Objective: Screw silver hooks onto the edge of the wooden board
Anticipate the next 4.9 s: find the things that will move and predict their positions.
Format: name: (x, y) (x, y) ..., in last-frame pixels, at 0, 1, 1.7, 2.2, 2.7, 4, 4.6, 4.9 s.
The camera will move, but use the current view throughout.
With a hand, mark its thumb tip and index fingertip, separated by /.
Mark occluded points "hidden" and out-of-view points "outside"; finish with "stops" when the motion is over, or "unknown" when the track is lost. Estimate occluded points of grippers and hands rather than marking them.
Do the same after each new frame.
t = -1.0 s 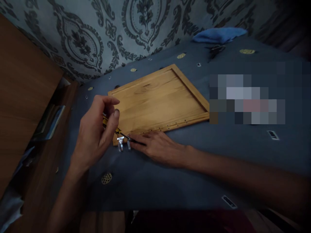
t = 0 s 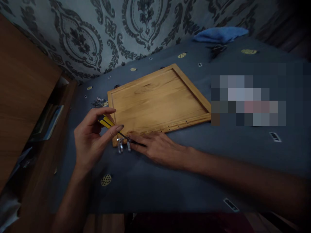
left hand: (125, 123)/(115, 112) (119, 125)/(114, 105) (120, 125)/(115, 107) (118, 125)/(115, 106) (118, 128)/(113, 106) (120, 128)/(108, 108) (118, 131)/(110, 109) (119, 131)/(107, 106)
right hand: (140, 147)/(126, 146) (141, 147)/(128, 146) (141, 147)/(131, 149) (141, 148)/(132, 149) (140, 149)/(130, 149) (141, 149)/(127, 149) stops

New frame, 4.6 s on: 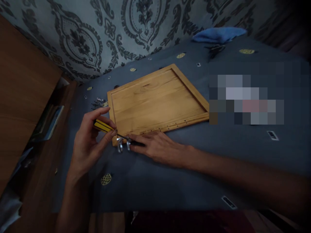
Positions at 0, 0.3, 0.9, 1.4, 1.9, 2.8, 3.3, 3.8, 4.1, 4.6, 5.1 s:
left hand: (118, 130)/(110, 108) (119, 130)/(107, 106) (119, 126)/(116, 108) (128, 120)/(128, 118) (119, 126)/(110, 128) (119, 127)/(117, 114) (119, 127)/(113, 109) (119, 129)/(120, 115) (119, 128)/(114, 115) (114, 131)/(112, 110) (111, 134)/(110, 111)

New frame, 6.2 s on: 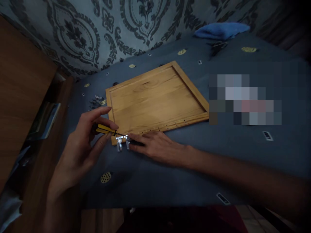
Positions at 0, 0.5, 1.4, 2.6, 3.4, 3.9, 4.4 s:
yellow and black screwdriver: (108, 130) (112, 131) (112, 130) (110, 130) (115, 129) stops
left hand: (110, 133)/(109, 109) (112, 134)/(116, 113) (113, 132)/(118, 119) (112, 131)/(113, 113) (118, 130)/(120, 117) (118, 127)/(117, 117) (121, 125)/(119, 116)

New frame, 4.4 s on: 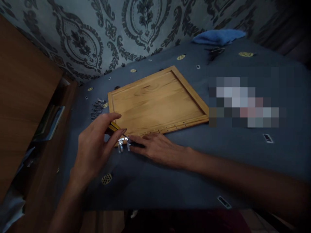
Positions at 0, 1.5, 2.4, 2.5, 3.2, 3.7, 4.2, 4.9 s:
yellow and black screwdriver: (117, 129) (108, 132) (114, 132) stops
left hand: (122, 127)/(121, 118) (110, 132)/(109, 120) (119, 131)/(116, 118) (118, 131)/(116, 118) (120, 133)/(118, 118) (116, 135)/(121, 119) (118, 132)/(117, 117) (119, 132)/(116, 118)

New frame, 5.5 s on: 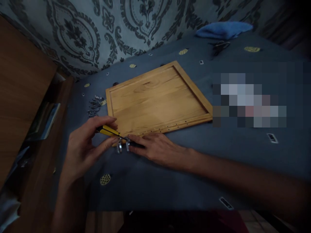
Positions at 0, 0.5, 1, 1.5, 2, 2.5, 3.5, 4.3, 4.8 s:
yellow and black screwdriver: (112, 132) (109, 131) (103, 131) (109, 132) (112, 132) (113, 133) (79, 136) (97, 134) (99, 135)
left hand: (117, 136)/(116, 120) (113, 131)/(109, 115) (110, 130)/(104, 116) (113, 133)/(111, 118) (117, 133)/(115, 119) (117, 131)/(113, 120) (83, 132)/(70, 124) (102, 132)/(94, 123) (104, 133)/(98, 123)
right hand: (139, 148)/(128, 147) (140, 149)/(128, 148) (140, 149)/(128, 148) (140, 149)/(128, 148) (139, 149)/(128, 147) (139, 148)/(127, 147) (143, 145)/(131, 144) stops

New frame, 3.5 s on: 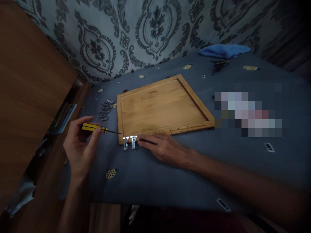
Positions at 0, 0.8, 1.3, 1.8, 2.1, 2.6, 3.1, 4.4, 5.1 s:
yellow and black screwdriver: (98, 129) (111, 129) (113, 130) (113, 130) (114, 129) (120, 129) (123, 127) (129, 132) (131, 132)
left hand: (102, 125)/(92, 118) (116, 128)/(109, 120) (117, 129)/(112, 121) (118, 129)/(112, 120) (118, 129)/(114, 119) (125, 128)/(123, 118) (127, 129)/(122, 116) (122, 102)/(128, 116) (132, 103)/(132, 117)

